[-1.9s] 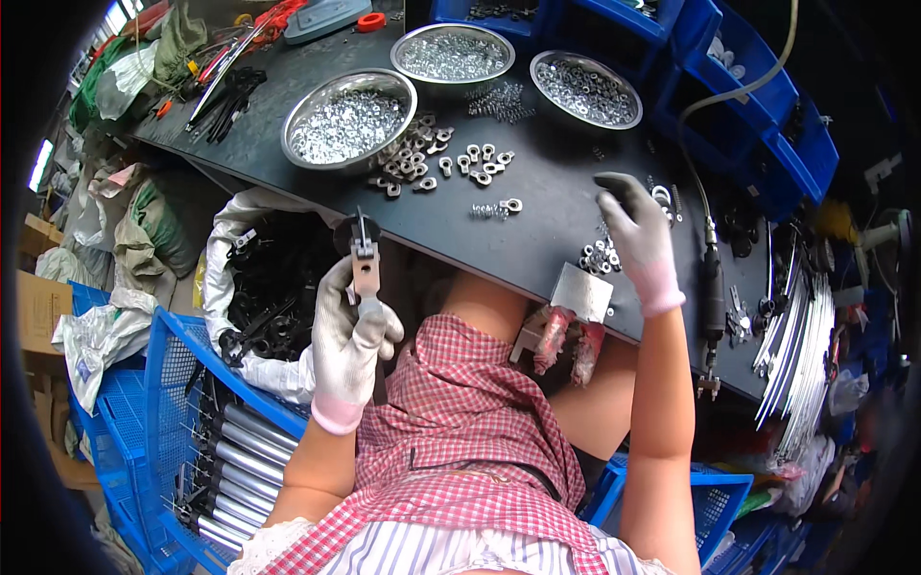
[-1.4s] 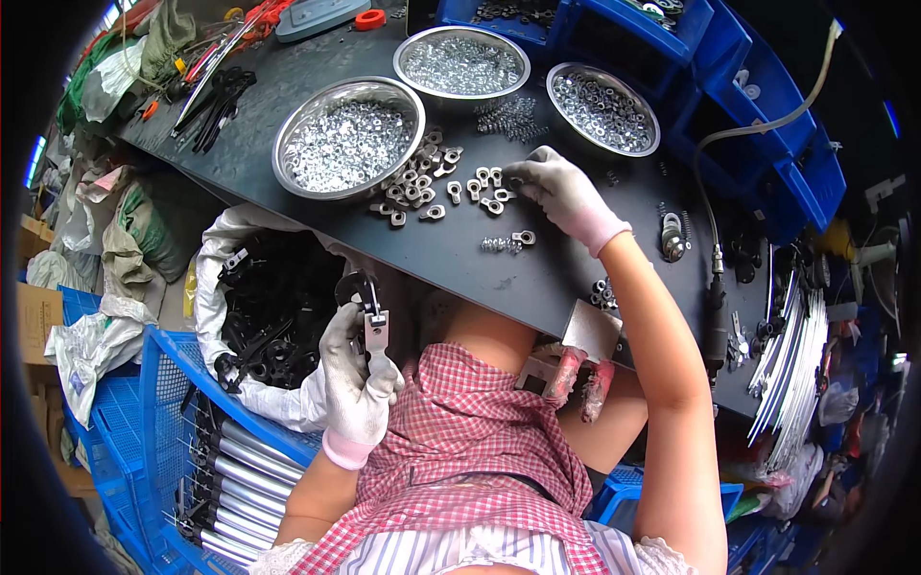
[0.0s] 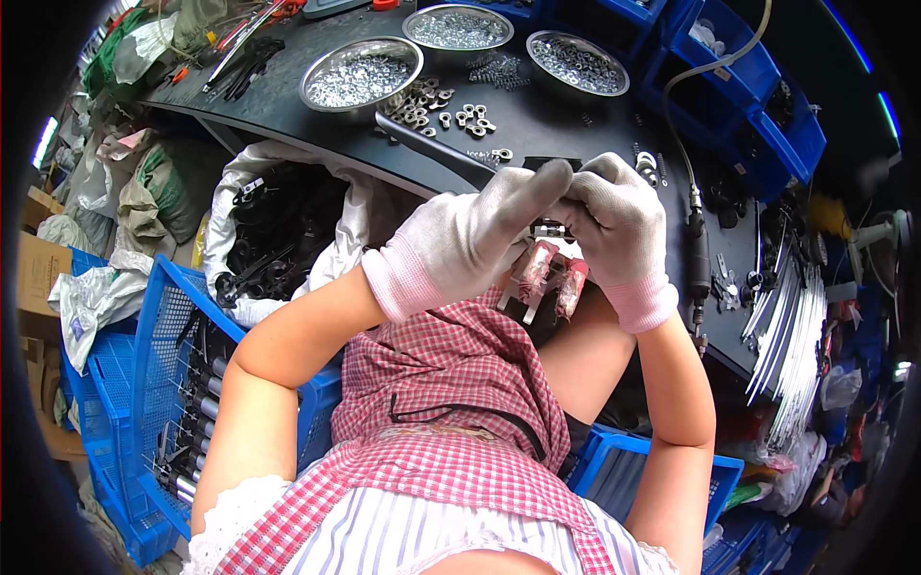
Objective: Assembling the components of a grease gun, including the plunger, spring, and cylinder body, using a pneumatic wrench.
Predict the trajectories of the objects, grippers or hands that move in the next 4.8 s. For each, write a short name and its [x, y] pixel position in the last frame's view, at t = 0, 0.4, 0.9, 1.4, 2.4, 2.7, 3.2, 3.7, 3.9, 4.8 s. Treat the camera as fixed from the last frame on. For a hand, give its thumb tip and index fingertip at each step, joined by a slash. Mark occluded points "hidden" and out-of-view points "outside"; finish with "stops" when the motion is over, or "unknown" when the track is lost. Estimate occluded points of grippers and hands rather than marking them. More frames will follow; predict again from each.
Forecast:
black gun frame with trigger handle: [535, 194] [573, 206] [437, 193] [456, 186] [609, 243] [601, 289] [603, 313] [588, 321] [577, 333] [467, 325]
long steel plunger rod: hidden hidden hidden hidden [751, 329] [726, 310] [714, 328] [694, 339] [679, 351] [562, 345]
left hand: [517, 244]/[559, 164] [531, 262]/[579, 204] [430, 239]/[438, 177] [448, 237]/[456, 169] [548, 278]/[611, 201] [520, 290]/[606, 253] [525, 311]/[615, 274] [493, 311]/[586, 278] [481, 324]/[573, 308] [405, 313]/[477, 297]
right hand: [550, 209]/[560, 190] [578, 237]/[575, 224] [766, 347]/[774, 355] [766, 343]/[769, 343] [765, 335]/[773, 318] [734, 306]/[737, 282] [732, 327]/[728, 313] [704, 321]/[712, 323] [685, 337]/[694, 338] [586, 358]/[578, 344]

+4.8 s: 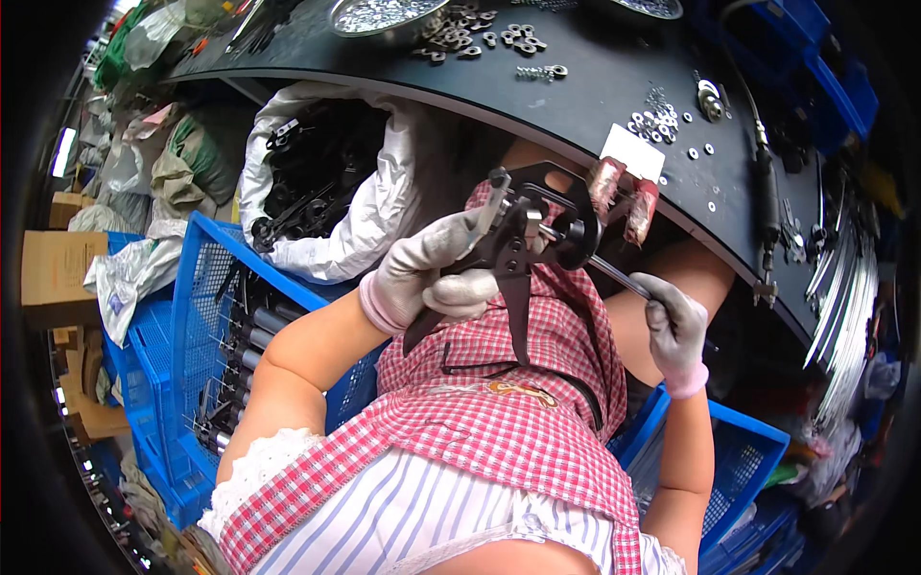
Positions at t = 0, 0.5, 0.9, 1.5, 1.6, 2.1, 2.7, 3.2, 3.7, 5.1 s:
black gun frame with trigger handle: [521, 241] [662, 207] [678, 195] [662, 179] [638, 163] [604, 153] [612, 248] [638, 261] [626, 254] [631, 295]
long steel plunger rod: [626, 280] [790, 192] [758, 195] [833, 241] [809, 220] [734, 255] [712, 287] [712, 302] [707, 309] [646, 285]
left hand: [447, 225]/[533, 212] [641, 248]/[661, 177] [664, 236]/[680, 181] [604, 189]/[652, 156] [565, 166]/[635, 147] [497, 159]/[607, 130] [538, 234]/[615, 214] [577, 237]/[646, 220] [571, 229]/[632, 227] [604, 276]/[631, 317]
right hand: [652, 297]/[643, 280] [705, 217]/[703, 193] [700, 197]/[696, 199] [815, 275]/[782, 226] [810, 304]/[791, 264] [745, 290]/[752, 263] [721, 298]/[725, 278] [717, 322]/[723, 297] [712, 332]/[717, 304] [659, 323]/[660, 295]

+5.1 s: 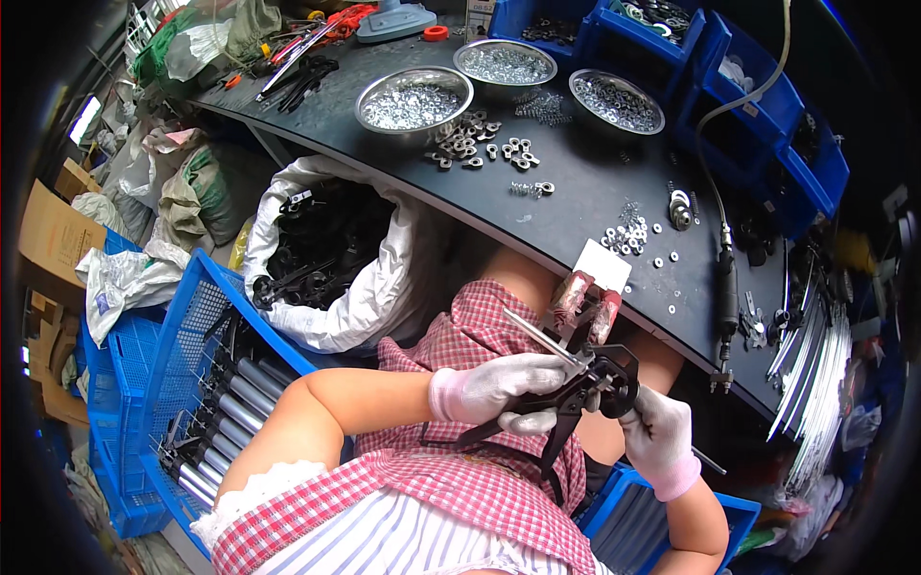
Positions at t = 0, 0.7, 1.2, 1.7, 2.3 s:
black gun frame with trigger handle: [587, 388] [543, 353] [602, 349] [744, 469] [583, 332]
long steel plunger rod: [604, 379] [436, 302] [468, 269] [671, 433] [601, 311]
left hand: [564, 374]/[588, 407] [502, 341]/[549, 376] [545, 330]/[612, 355] [702, 440]/[744, 472] [571, 325]/[582, 333]
right hand: [615, 412]/[616, 388] [638, 388]/[638, 374] [717, 394]/[707, 392] unknown

